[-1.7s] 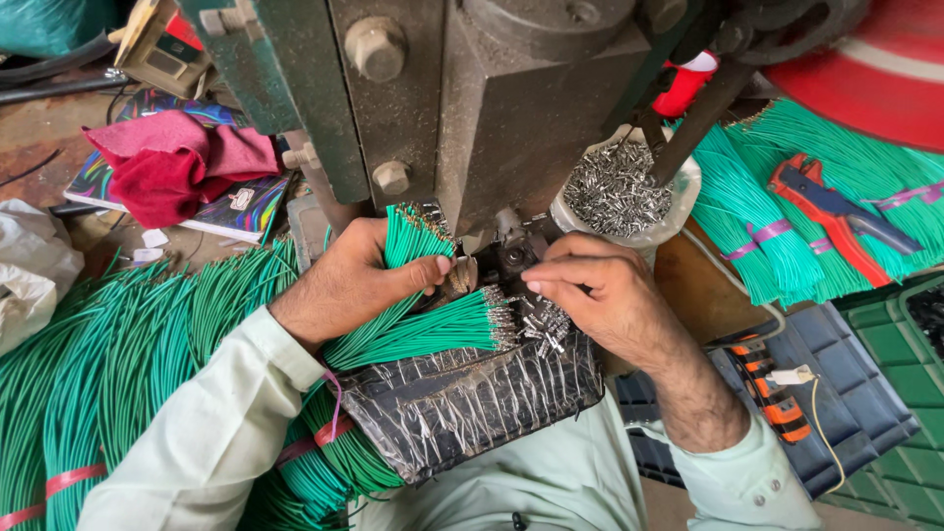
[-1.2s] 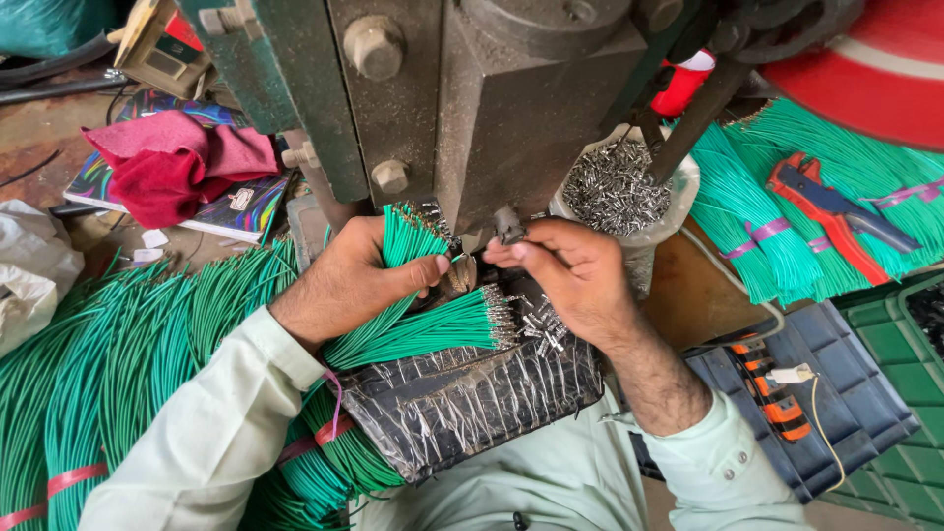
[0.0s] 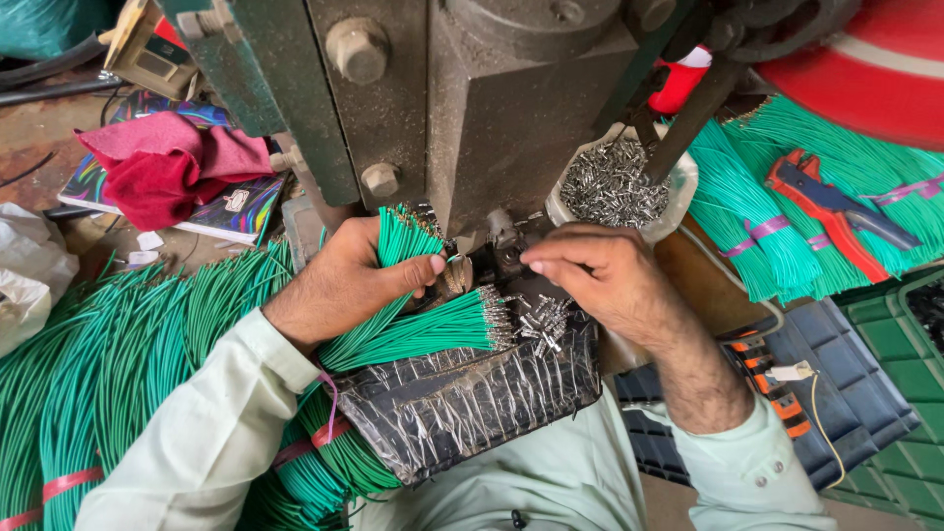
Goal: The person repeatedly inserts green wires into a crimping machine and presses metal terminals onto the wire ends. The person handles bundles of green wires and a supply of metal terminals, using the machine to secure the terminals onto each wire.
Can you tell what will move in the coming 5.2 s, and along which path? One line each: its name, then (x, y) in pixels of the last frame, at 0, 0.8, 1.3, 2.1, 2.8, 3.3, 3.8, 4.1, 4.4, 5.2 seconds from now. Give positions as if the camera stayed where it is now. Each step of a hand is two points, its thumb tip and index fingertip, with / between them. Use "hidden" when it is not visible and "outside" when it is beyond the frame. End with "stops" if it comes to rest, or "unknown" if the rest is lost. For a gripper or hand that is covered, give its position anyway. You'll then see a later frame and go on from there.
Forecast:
right hand: (545, 267)/(535, 258) (495, 253)/(487, 248) (484, 260)/(481, 256) (529, 265)/(524, 264) (484, 261)/(482, 255) (532, 330)/(524, 314) (511, 259)/(494, 254) (482, 259)/(483, 258) (485, 262)/(482, 256) (525, 261)/(517, 256)

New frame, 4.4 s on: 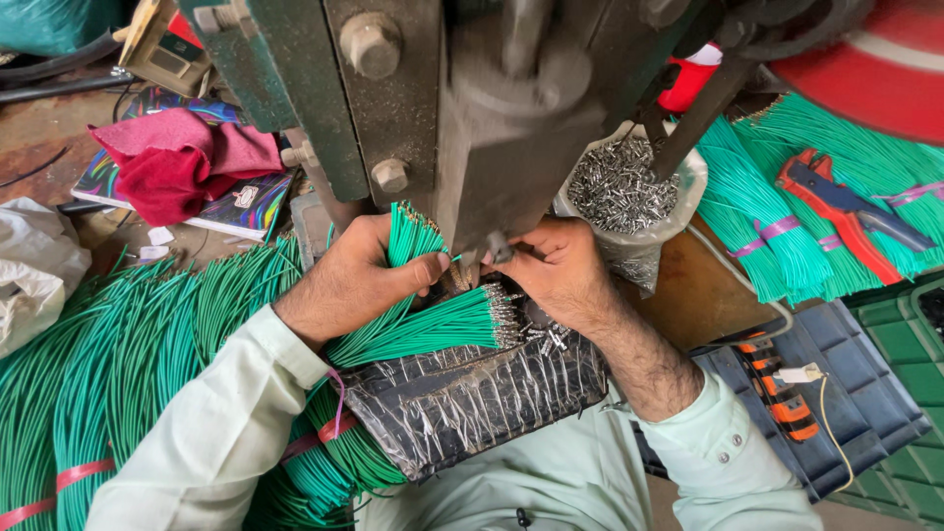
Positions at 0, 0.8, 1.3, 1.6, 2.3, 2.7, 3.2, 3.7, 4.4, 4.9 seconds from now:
small metal terminal: hidden hidden hidden hidden (540, 287) (543, 283) (479, 254) (473, 256) hidden hidden
right hand: (491, 257)/(487, 251) (531, 257)/(522, 252) (487, 255)/(491, 256) (494, 266)/(487, 258) (559, 284)/(554, 273) (553, 291)/(553, 282) (500, 252)/(495, 243) (489, 258)/(486, 256) (548, 301)/(551, 292) (557, 278)/(549, 271)

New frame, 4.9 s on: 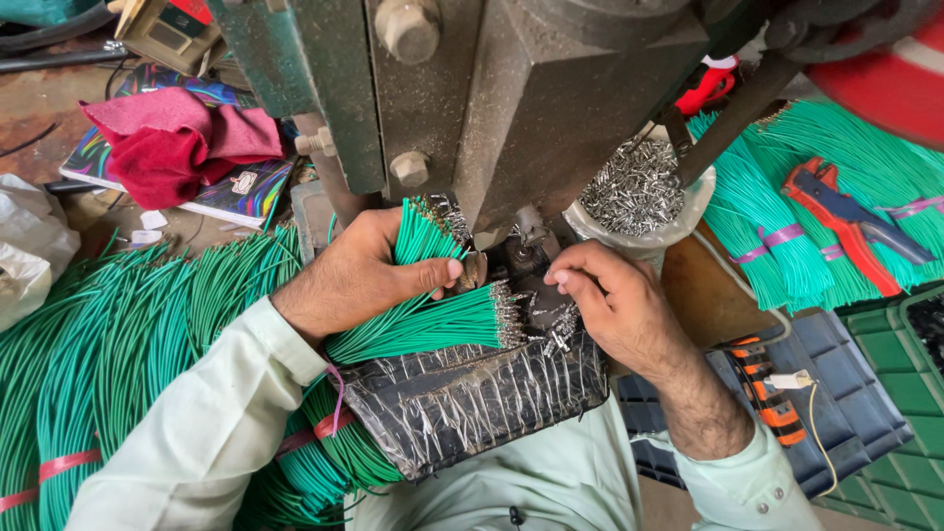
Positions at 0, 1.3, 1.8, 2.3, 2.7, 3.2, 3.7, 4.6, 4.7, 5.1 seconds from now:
right hand: (565, 277)/(557, 270) (542, 303)/(532, 294) (509, 251)/(506, 245) (499, 256)/(498, 250) (571, 304)/(559, 291) (563, 263)/(551, 254) (497, 252)/(501, 253) (564, 284)/(560, 276) (560, 262)/(552, 260) (501, 244)/(499, 241)

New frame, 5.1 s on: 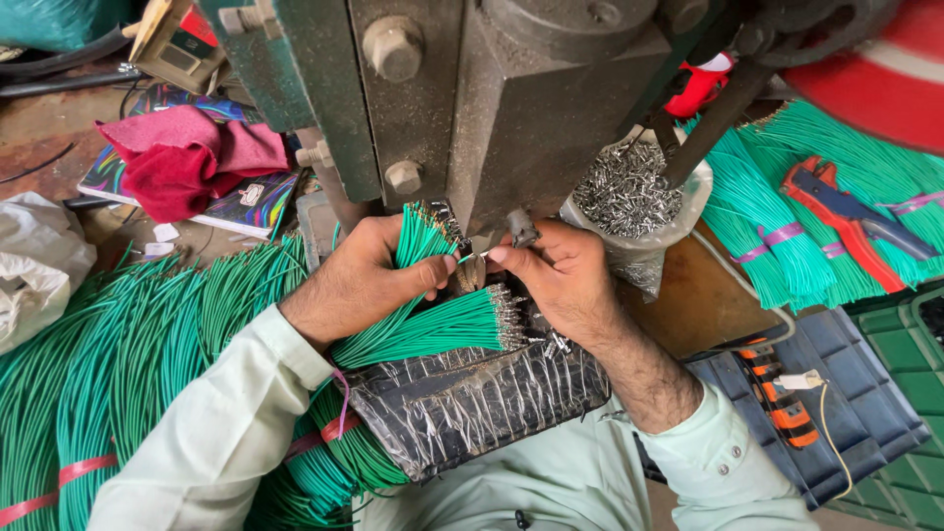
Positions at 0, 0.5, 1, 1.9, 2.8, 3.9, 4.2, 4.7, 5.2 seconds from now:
right hand: (498, 252)/(496, 250) (490, 256)/(491, 258) (495, 268)/(486, 258) (501, 256)/(498, 250) (574, 316)/(569, 303) (503, 251)/(497, 237) (492, 259)/(490, 256) (544, 288)/(539, 276) (513, 261)/(498, 249)

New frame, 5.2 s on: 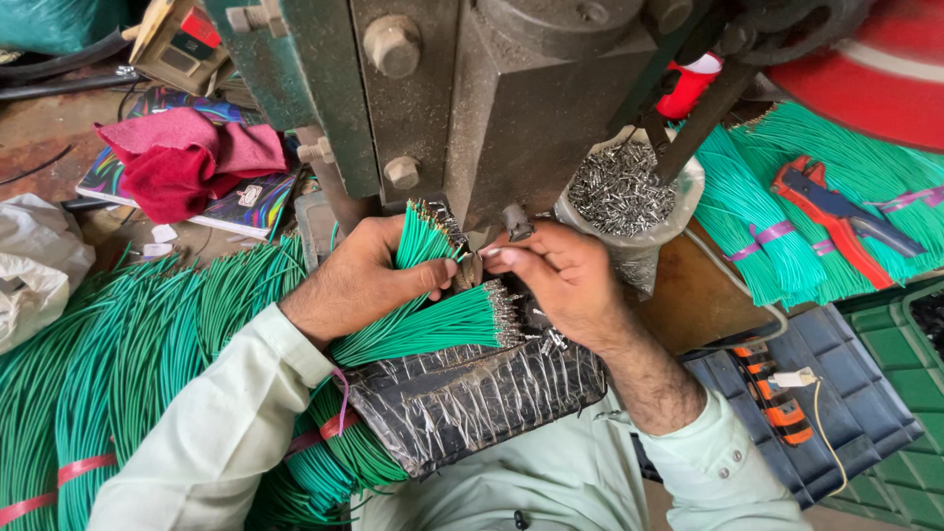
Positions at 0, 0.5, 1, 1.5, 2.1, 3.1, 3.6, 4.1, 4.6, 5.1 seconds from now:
right hand: (510, 258)/(496, 247) (493, 256)/(495, 254) (557, 288)/(548, 280) (516, 251)/(503, 244) (490, 250)/(485, 247) (521, 281)/(511, 271) (523, 252)/(513, 245) (488, 255)/(490, 252) (555, 314)/(558, 295) (507, 259)/(496, 244)

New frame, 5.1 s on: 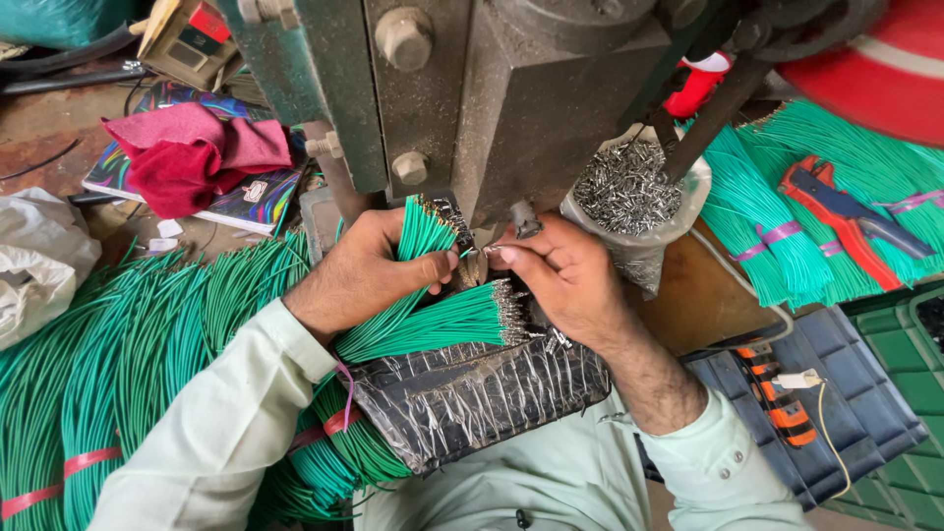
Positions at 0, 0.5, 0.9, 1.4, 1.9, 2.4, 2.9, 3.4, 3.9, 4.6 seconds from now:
right hand: (512, 256)/(502, 240) (495, 251)/(493, 247) (520, 287)/(511, 277) (539, 260)/(530, 252) (496, 252)/(492, 247) (554, 297)/(546, 281) (541, 253)/(526, 244) (495, 251)/(496, 247) (565, 314)/(559, 299) (499, 251)/(493, 243)

